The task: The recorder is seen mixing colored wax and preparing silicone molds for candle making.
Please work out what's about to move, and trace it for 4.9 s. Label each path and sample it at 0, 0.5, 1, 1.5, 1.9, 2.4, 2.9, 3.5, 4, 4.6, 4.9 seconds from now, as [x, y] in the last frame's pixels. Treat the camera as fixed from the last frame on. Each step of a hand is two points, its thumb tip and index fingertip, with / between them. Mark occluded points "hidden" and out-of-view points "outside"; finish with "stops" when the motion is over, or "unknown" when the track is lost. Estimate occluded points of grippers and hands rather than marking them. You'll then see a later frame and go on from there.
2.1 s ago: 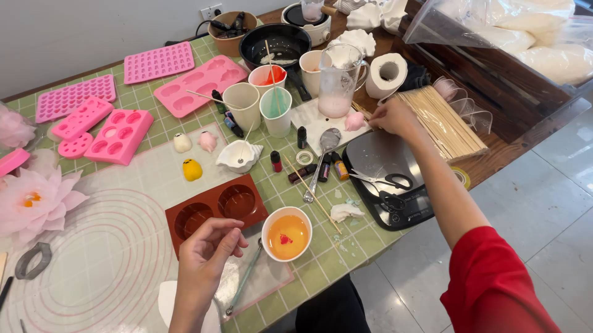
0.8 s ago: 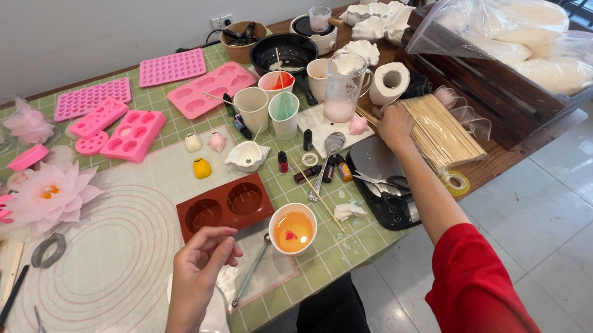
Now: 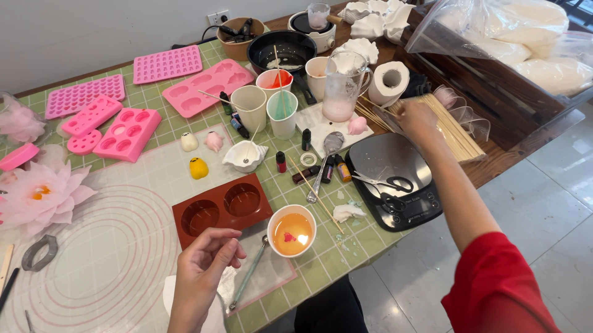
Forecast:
wooden stirring stick with yellow tip: [387, 115] [397, 164] [217, 238] [287, 225] [293, 217] [286, 218] [283, 212] [279, 204] [282, 209] [260, 195] [274, 210]
left hand: [234, 244]/[239, 236] [264, 240]/[269, 228] [175, 236]/[207, 237] [291, 212]/[292, 211] [300, 207]/[301, 207] [293, 208]/[298, 208] [290, 199]/[292, 205] [280, 193]/[283, 198] [288, 204]/[285, 206] [252, 179]/[262, 192] [275, 198]/[278, 205]
right hand: [400, 117]/[399, 115] [413, 175]/[408, 171] [360, 199]/[340, 187] [325, 244]/[329, 206] [325, 245]/[329, 200] [341, 233]/[329, 199] [344, 228]/[329, 198] stops

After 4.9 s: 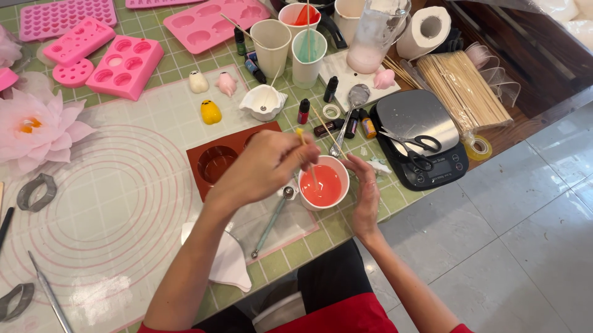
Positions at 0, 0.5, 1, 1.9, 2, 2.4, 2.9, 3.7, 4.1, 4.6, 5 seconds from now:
left hand: [311, 148]/[311, 156] [321, 157]/[316, 165] [324, 156]/[319, 165] [325, 151]/[312, 157] [327, 156]/[319, 163] [322, 152]/[314, 158] [319, 149]/[316, 158] [319, 146]/[313, 157] [319, 151]/[320, 155] [316, 148]/[315, 154] [317, 146]/[314, 150]
right hand: [372, 182]/[353, 156] [371, 181]/[351, 157] [371, 181]/[352, 156] [370, 180]/[350, 156] [369, 181]/[350, 157] [370, 181]/[351, 157] [367, 180]/[349, 157] [402, 100]/[407, 87] [375, 88]/[390, 82] [377, 91]/[380, 66] [380, 91]/[386, 76]

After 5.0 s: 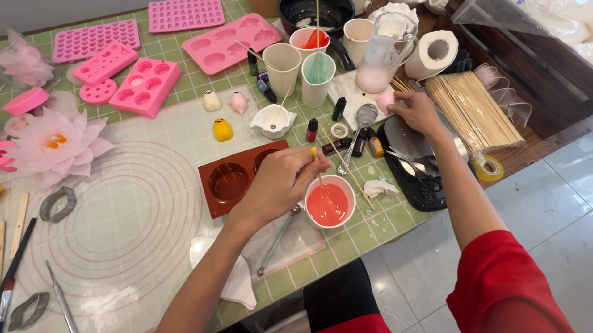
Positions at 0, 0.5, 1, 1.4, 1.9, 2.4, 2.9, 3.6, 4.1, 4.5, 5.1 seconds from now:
wooden stirring stick with yellow tip: [319, 176] [319, 176] [326, 182] [330, 189] [329, 181] [315, 163] [297, 166] stops
pink wax figurine: [386, 100] [382, 100] [382, 100] [382, 100] [382, 100] [382, 100] [382, 100] [368, 73] [300, 86] [291, 93] [292, 99]
yellow egg-character figurine: [222, 130] [222, 130] [222, 130] [222, 130] [222, 130] [222, 130] [222, 130] [221, 127] [221, 130] [216, 113] [264, 106]
left hand: [325, 164]/[321, 167] [326, 168]/[325, 168] [333, 173]/[328, 174] [336, 183]/[326, 185] [334, 171]/[332, 172] [322, 157]/[321, 156] [245, 133]/[240, 121] [222, 136]/[208, 121] [229, 147]/[216, 121] [226, 131]/[210, 104] [269, 131]/[259, 89]
right hand: [389, 109]/[395, 94] [347, 235]/[352, 150] [323, 236]/[333, 176] [325, 236]/[335, 176] [322, 226]/[333, 172] [354, 207]/[357, 147] [396, 100]/[405, 87] [364, 98]/[379, 60] [303, 109]/[307, 73] [305, 104]/[300, 81] [301, 119]/[297, 87]

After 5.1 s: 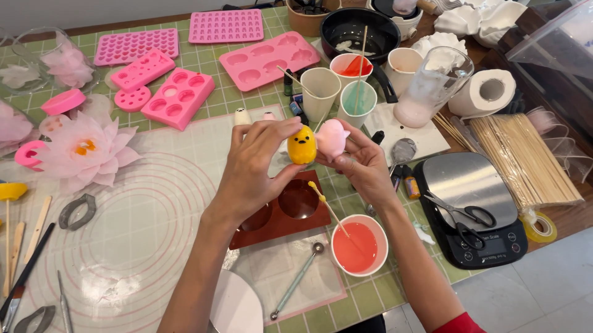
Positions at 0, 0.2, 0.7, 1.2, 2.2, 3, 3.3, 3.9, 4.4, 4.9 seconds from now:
pink wax figurine: [332, 139] [331, 139] [339, 135] [338, 138] [334, 143] [332, 143] [330, 141] [332, 139] [332, 141] [335, 151]
yellow egg-character figurine: [301, 145] [301, 146] [298, 144] [257, 137] [233, 167] stops
white egg-character figurine: [242, 117] [242, 117] [242, 117] [242, 117] [240, 119] [275, 121] [260, 122] [237, 125] [223, 120] [223, 120]
left hand: [302, 170]/[298, 127] [299, 170]/[297, 128] [297, 167]/[293, 126] [261, 157]/[252, 123] [247, 135]/[232, 104] [281, 139]/[270, 106] [266, 138]/[254, 108] [244, 134]/[226, 110] [257, 151]/[252, 139] [271, 167]/[270, 152]
right hand: [337, 156]/[335, 119] [334, 159]/[334, 120] [339, 157]/[346, 117] [344, 145]/[339, 120] [341, 146]/[327, 130] [340, 141]/[326, 133] [334, 151]/[325, 132] [342, 149]/[325, 130] [331, 150]/[324, 122] [320, 162]/[330, 126]

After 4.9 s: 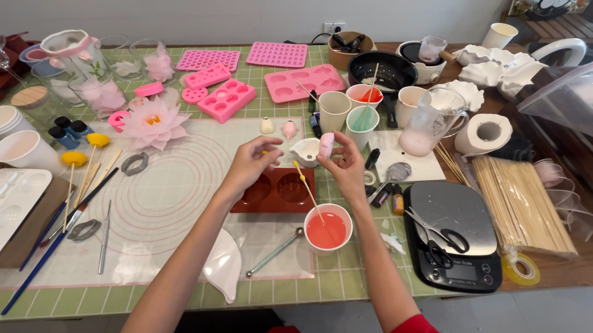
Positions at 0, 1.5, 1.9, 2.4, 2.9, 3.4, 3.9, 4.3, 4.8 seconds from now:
pink wax figurine: [326, 145] [346, 134] [352, 130] [349, 131] [391, 128] [438, 137] [411, 155] stops
left hand: [279, 151]/[282, 142] [177, 158]/[175, 153] [176, 159]/[176, 155] [174, 160]/[174, 157] [176, 163]/[177, 158] [174, 162]/[175, 161] [177, 159]/[178, 157] [183, 158]/[182, 154] [186, 155]/[185, 158]
right hand: [319, 158]/[332, 132] [339, 141]/[352, 126] [343, 141]/[354, 136] [341, 139]/[363, 121] [406, 140]/[380, 129] [463, 128]/[443, 138] [421, 144]/[426, 150] [421, 148]/[428, 147] [399, 164]/[403, 155]

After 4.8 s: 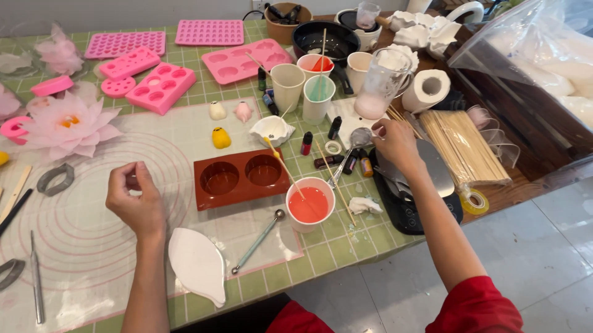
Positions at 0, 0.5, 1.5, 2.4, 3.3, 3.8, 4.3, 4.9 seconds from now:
wooden stirring stick with yellow tip: [284, 168] [284, 168] [284, 168] [284, 168] [283, 183] [299, 194] [306, 199] [291, 198]
metal spoon: [350, 153] [350, 153] [345, 155] [333, 146] [336, 150] stops
small dark bottle with purple label: [351, 162] [351, 162] [351, 162] [350, 170] [351, 175] stops
left hand: [140, 164]/[140, 167] [140, 165]/[141, 169] [141, 169]/[144, 173] [143, 168]/[144, 171] [294, 174]/[288, 166] [308, 187]/[308, 188] [313, 191]/[312, 193] [298, 186]/[298, 190]
right hand: [374, 138]/[376, 129] [341, 151]/[355, 153] [351, 140]/[363, 140] [328, 138]/[343, 137] [321, 229]/[335, 165] [303, 240]/[316, 186] [305, 236]/[318, 191] [306, 237]/[318, 193]

